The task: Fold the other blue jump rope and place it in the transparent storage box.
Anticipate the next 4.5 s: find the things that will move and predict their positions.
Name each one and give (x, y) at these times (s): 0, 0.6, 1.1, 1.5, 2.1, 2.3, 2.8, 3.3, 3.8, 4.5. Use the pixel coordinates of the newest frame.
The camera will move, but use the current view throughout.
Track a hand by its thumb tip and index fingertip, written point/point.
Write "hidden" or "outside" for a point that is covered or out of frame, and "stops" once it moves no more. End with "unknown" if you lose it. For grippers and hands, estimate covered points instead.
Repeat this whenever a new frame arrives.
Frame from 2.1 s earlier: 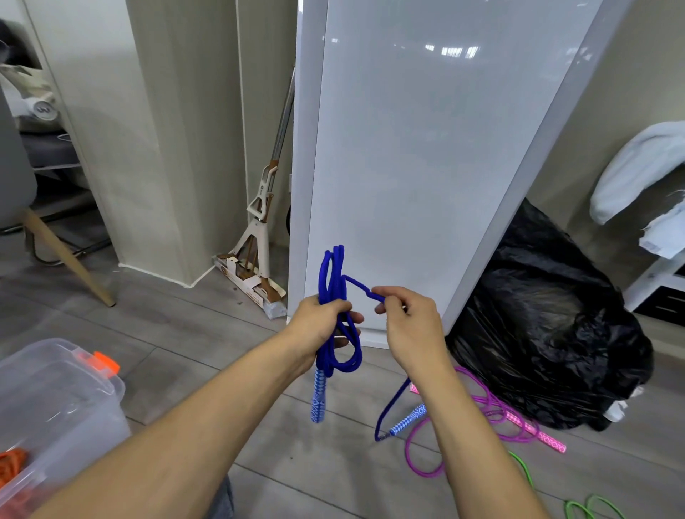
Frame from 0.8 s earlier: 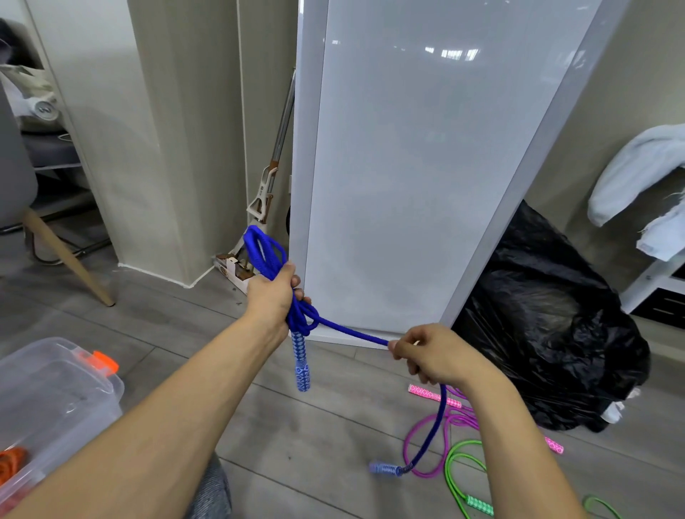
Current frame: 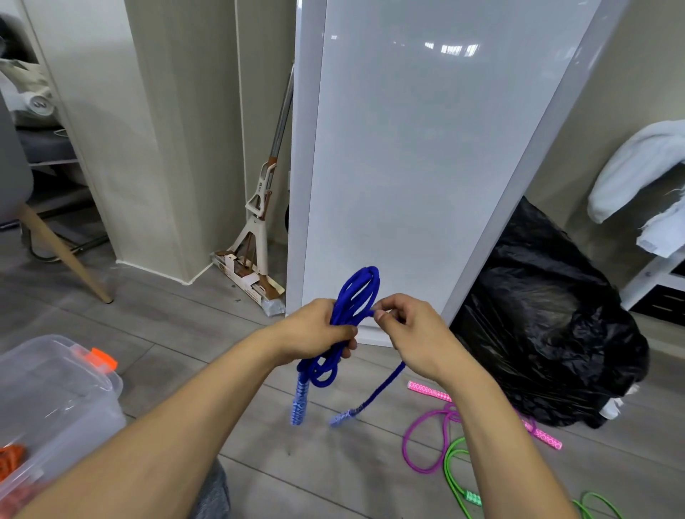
blue jump rope with patterned handles: (340, 326) (382, 371) (333, 280) (384, 372) (311, 281) (304, 279) (317, 317) (343, 319) (330, 311) (335, 294)
left hand: (354, 330)/(355, 323) (370, 381)/(375, 374) (335, 285)/(333, 283) (374, 373)/(380, 370) (316, 269)/(327, 275) (308, 270)/(314, 273) (322, 326)/(319, 325) (351, 317)/(355, 316) (338, 304)/(341, 305) (343, 280)/(358, 274)
right hand: (378, 309)/(372, 315) (408, 286)/(407, 290) (380, 324)/(367, 337) (395, 304)/(399, 311) (403, 326)/(402, 345) (418, 360)/(408, 363) (426, 291)/(409, 280) (417, 257)/(415, 250) (361, 285)/(376, 294) (412, 305)/(408, 317)

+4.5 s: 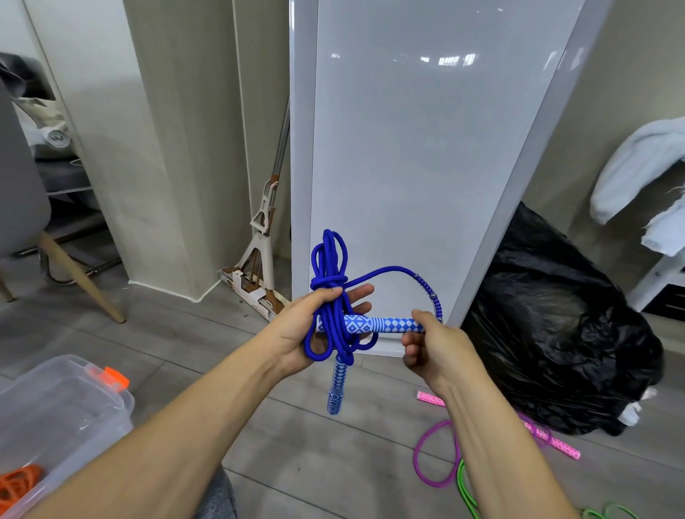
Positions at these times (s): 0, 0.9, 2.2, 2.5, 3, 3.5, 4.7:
blue jump rope with patterned handles: (334, 305) (331, 308) (349, 317) (331, 311) (328, 310) (312, 305) (254, 333)
left hand: (340, 292)/(355, 285) (346, 296)/(349, 293) (361, 301)/(366, 300) (343, 290)/(347, 291) (333, 289)/(332, 287) (310, 284)/(314, 286) (247, 311)/(243, 313)
right hand: (410, 314)/(407, 326) (430, 272)/(437, 290) (422, 303)/(431, 313) (403, 286)/(405, 303) (351, 327)/(369, 318) (312, 353)/(317, 365) (345, 398)/(349, 394)

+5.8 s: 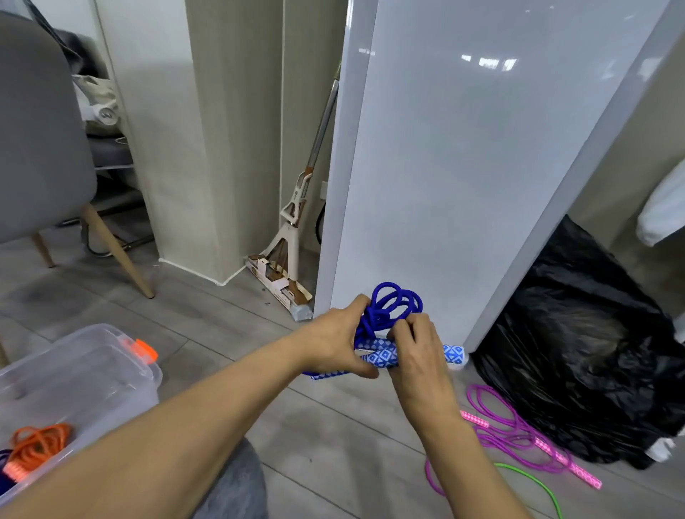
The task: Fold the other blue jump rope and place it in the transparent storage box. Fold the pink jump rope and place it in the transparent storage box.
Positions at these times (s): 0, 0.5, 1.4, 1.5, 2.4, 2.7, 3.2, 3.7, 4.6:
blue jump rope with patterned handles: (377, 330) (272, 332) (94, 384) (94, 398) (89, 443) (72, 425) stops
left hand: (378, 370)/(375, 315) (256, 366)/(254, 324) (68, 397)/(82, 369) (72, 397)/(91, 374) (83, 437)/(95, 417) (105, 390)/(114, 377) (205, 332)/(218, 312) (327, 323)/(341, 307) (453, 422)/(462, 411)
right hand: (399, 369)/(394, 342) (318, 345)/(331, 327) (107, 393)/(111, 384) (107, 391)/(111, 390) (124, 390)/(116, 378) (148, 371)/(140, 350) (236, 332)/(233, 303) (398, 341)/(397, 310) (483, 446)/(483, 422)

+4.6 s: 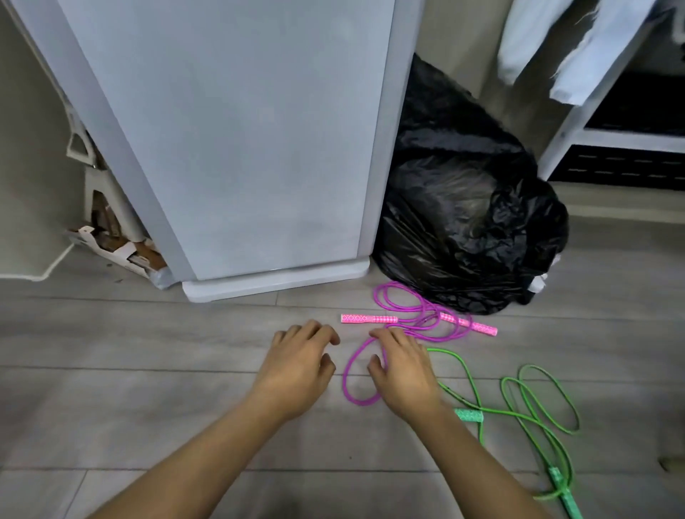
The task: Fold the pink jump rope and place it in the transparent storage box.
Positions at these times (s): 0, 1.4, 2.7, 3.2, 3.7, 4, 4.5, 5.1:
pink jump rope: (412, 319) (342, 360) (285, 377) (267, 353) (245, 323) (221, 294) (214, 297) (126, 284)
left hand: (329, 351)/(339, 334) (283, 413)/(284, 378) (216, 310)/(212, 308) (175, 266)/(195, 290) (61, 249)/(94, 255) (109, 243)/(146, 249) (123, 254)/(153, 261) outside
right hand: (373, 357)/(371, 332) (313, 372)/(314, 356) (296, 302)/(308, 323) (220, 257)/(233, 290) (277, 245)/(244, 255) (170, 239)/(161, 234) (132, 273)/(109, 263) (146, 312)/(144, 339)

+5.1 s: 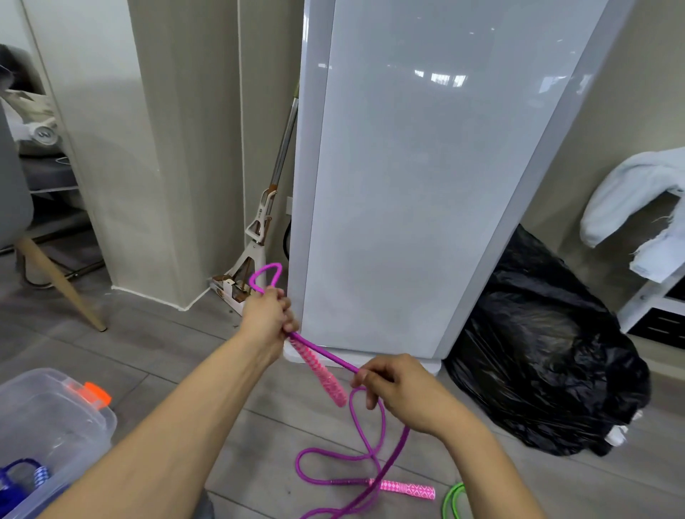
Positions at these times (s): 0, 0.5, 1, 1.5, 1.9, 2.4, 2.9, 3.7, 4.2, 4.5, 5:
pink jump rope: (300, 340) (342, 342) (356, 358) (305, 321) (292, 322) (348, 344) (327, 334) (339, 332) (360, 348) (351, 342) (297, 322)
left hand: (272, 293)/(281, 295) (345, 322)/(352, 328) (363, 337)/(372, 346) (299, 301)/(305, 307) (288, 303)/(294, 302) (349, 325)/(359, 328) (327, 313)/(334, 313) (349, 316)/(353, 318) (373, 335)/(375, 346) (354, 325)/(349, 336) (299, 304)/(305, 307)
right hand: (363, 371)/(357, 387) (385, 332)/(378, 342) (377, 330)/(372, 335) (385, 349)/(373, 360) (394, 337)/(375, 328) (363, 343)/(349, 336) (349, 353)/(347, 354) (392, 333)/(382, 339) (383, 330)/(384, 343) (393, 341)/(380, 349) (431, 333)/(411, 329)

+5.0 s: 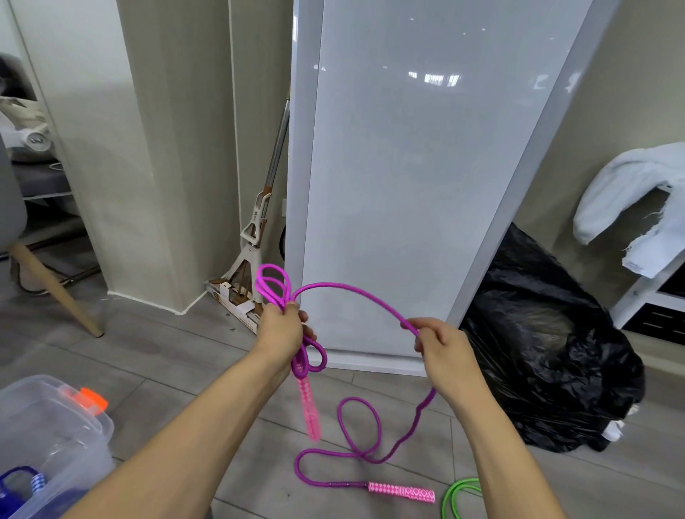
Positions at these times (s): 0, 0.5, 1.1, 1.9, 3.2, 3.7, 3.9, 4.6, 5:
pink jump rope: (291, 323) (348, 338) (298, 317) (323, 318) (279, 316) (330, 332) (337, 335) (278, 306) (320, 322)
left hand: (292, 305)/(299, 308) (349, 323)/(356, 327) (293, 301)/(298, 299) (332, 304)/(339, 299) (281, 294)/(292, 304) (339, 313)/(345, 314) (353, 321)/(359, 326) (282, 287)/(285, 291) (336, 307)/(343, 314)
right hand: (424, 331)/(404, 327) (368, 333)/(364, 335) (339, 358)/(327, 368) (384, 328)/(371, 341) (405, 341)/(395, 359) (376, 335)/(372, 328) (364, 335)/(363, 338) (369, 384)/(370, 411) (397, 335)/(387, 351)

